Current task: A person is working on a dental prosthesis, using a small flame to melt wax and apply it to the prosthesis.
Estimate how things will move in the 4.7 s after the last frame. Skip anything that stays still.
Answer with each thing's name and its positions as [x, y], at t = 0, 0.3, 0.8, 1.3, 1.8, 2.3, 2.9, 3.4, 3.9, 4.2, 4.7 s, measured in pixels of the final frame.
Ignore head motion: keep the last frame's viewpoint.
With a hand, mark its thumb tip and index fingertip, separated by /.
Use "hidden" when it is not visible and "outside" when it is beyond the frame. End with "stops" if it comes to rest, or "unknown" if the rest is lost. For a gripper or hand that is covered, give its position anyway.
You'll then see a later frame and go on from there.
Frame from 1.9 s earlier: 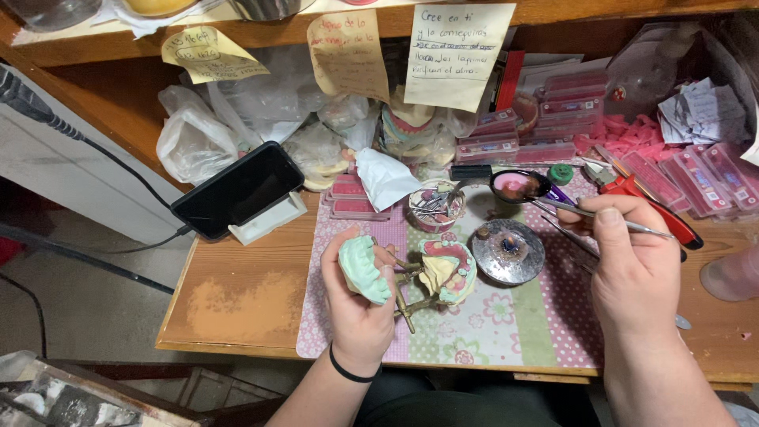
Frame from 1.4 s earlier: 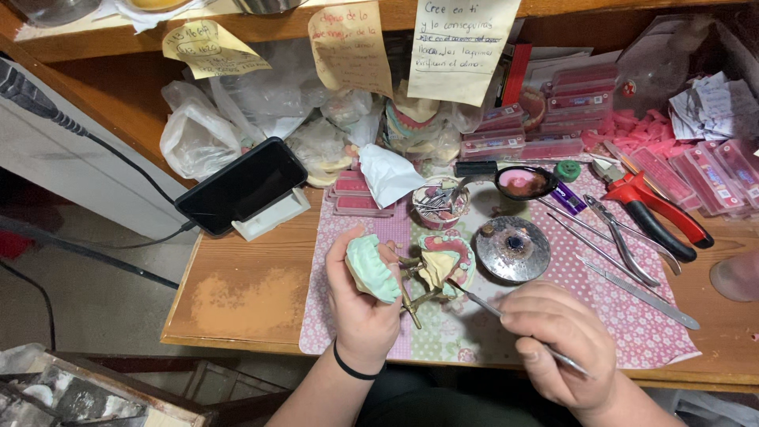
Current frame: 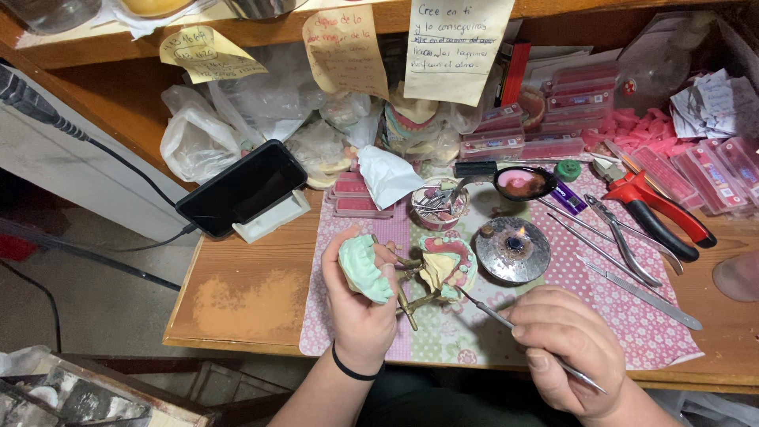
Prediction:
metal wax spatula: [530, 339] [514, 341] [617, 220] [542, 323] [518, 337] [522, 337] [534, 330] [542, 326] [545, 325] [604, 284] [643, 244]
right hand: [536, 358]/[516, 335] [515, 365]/[499, 339] [616, 210]/[599, 208] [543, 340]/[525, 317] [521, 360]/[504, 332] [528, 357]/[509, 334] [539, 346]/[519, 325] [547, 338]/[530, 322] [552, 335]/[534, 322] [610, 287]/[587, 269] [647, 253]/[623, 223]

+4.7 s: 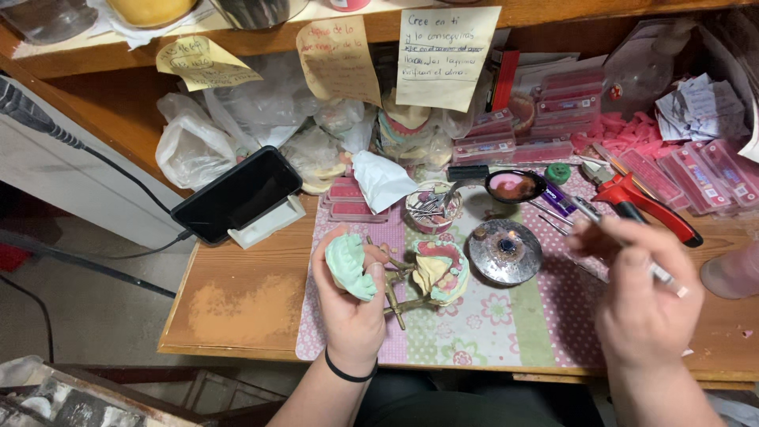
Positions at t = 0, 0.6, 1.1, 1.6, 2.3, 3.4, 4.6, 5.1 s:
brass articulator with green dental casts: [396, 274] [390, 283] [403, 284] [399, 304] [411, 295] [407, 292] [407, 286] [408, 286]
metal wax spatula: [626, 243] [489, 272] [523, 284] [533, 278] [599, 213] [526, 287] [583, 244] [531, 279]
left hand: [378, 267]/[344, 235] [366, 277]/[331, 233] [396, 297]/[381, 220] [414, 316]/[408, 270] [423, 298]/[406, 253] [412, 294]/[403, 253] [416, 289]/[405, 249] [428, 288]/[405, 244]
right hand: [630, 252]/[608, 223] [436, 333]/[481, 296] [462, 335]/[512, 318] [476, 338]/[517, 295] [611, 205]/[589, 204] [539, 294]/[518, 283] [592, 235]/[567, 235] [539, 283]/[518, 274]

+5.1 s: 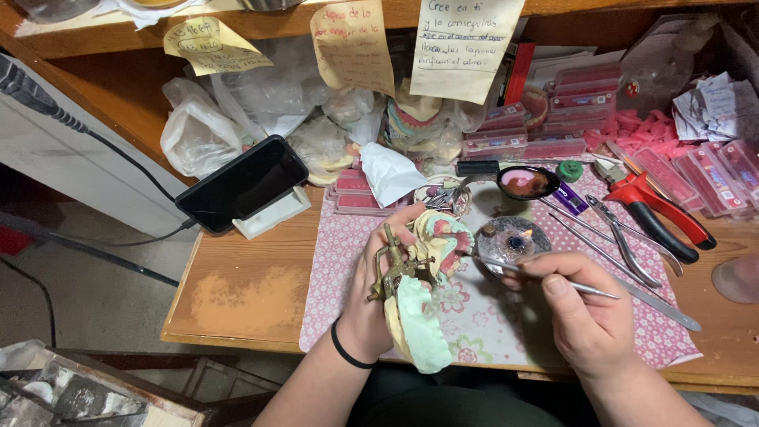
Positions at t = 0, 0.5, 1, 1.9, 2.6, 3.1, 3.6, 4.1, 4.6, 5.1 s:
brass articulator with green dental casts: [417, 280] [418, 280] [418, 282] [412, 279] [412, 278] [410, 275] stops
metal wax spatula: [543, 276] [532, 285] [526, 288] [607, 220] [524, 301] [519, 306] [547, 284] [532, 273] [573, 257] [637, 227]
left hand: [438, 282]/[416, 237] [427, 275]/[412, 240] [426, 282]/[410, 242] [425, 283]/[410, 243] [427, 285]/[411, 241] [425, 282]/[413, 242] [417, 283]/[405, 243] [413, 278]/[412, 236] stops
right hand: [551, 281]/[529, 271] [536, 291]/[517, 278] [535, 298]/[514, 285] [617, 212]/[598, 210] [535, 313]/[515, 296] [529, 322]/[509, 301] [567, 291]/[549, 283] [554, 266]/[538, 268] [597, 254]/[571, 252] [639, 221]/[628, 220]

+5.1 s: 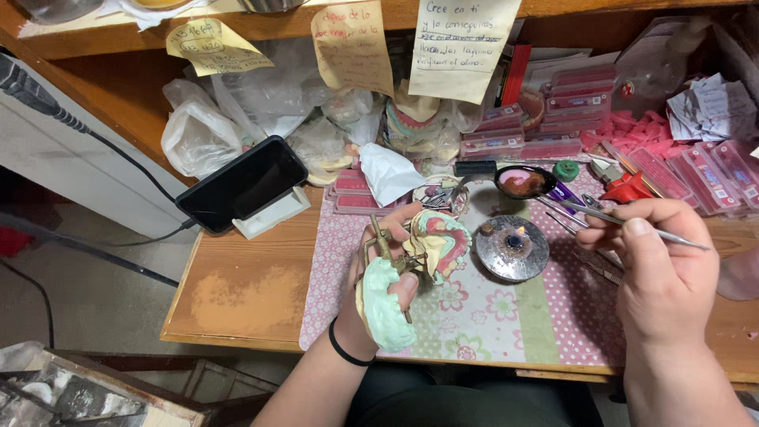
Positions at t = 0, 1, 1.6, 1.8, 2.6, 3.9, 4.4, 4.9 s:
metal wax spatula: [632, 224] [527, 276] [548, 273] [626, 230] [578, 263] [575, 262] [553, 273] [528, 280]
right hand: [633, 218]/[623, 218] [554, 264]/[533, 269] [571, 266]/[546, 264] [633, 222]/[610, 222] [598, 253]/[569, 256] [599, 256]/[573, 254] [580, 260]/[558, 268] [556, 266]/[533, 272]

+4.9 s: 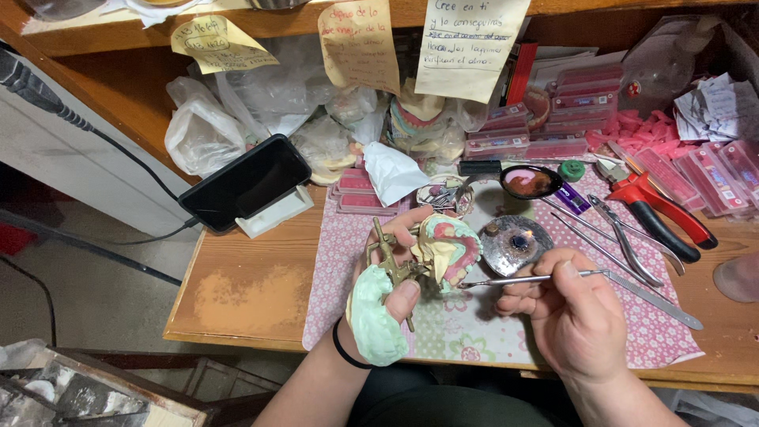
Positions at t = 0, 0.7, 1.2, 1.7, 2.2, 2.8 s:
brass articulator with green dental casts: [407, 278] [414, 276] [420, 289] stops
metal wax spatula: [534, 279] [618, 245] [607, 248] [542, 283] [623, 211] [549, 273]
left hand: [415, 287]/[414, 243] [423, 282]/[414, 245] [435, 296]/[419, 243] [433, 292]/[420, 247] [434, 289]/[418, 250] [427, 290]/[417, 245]
right hand: [563, 265]/[539, 271] [638, 233]/[615, 242] [627, 238]/[607, 240] [558, 290]/[536, 282] [641, 194]/[607, 199] [559, 275]/[535, 270]

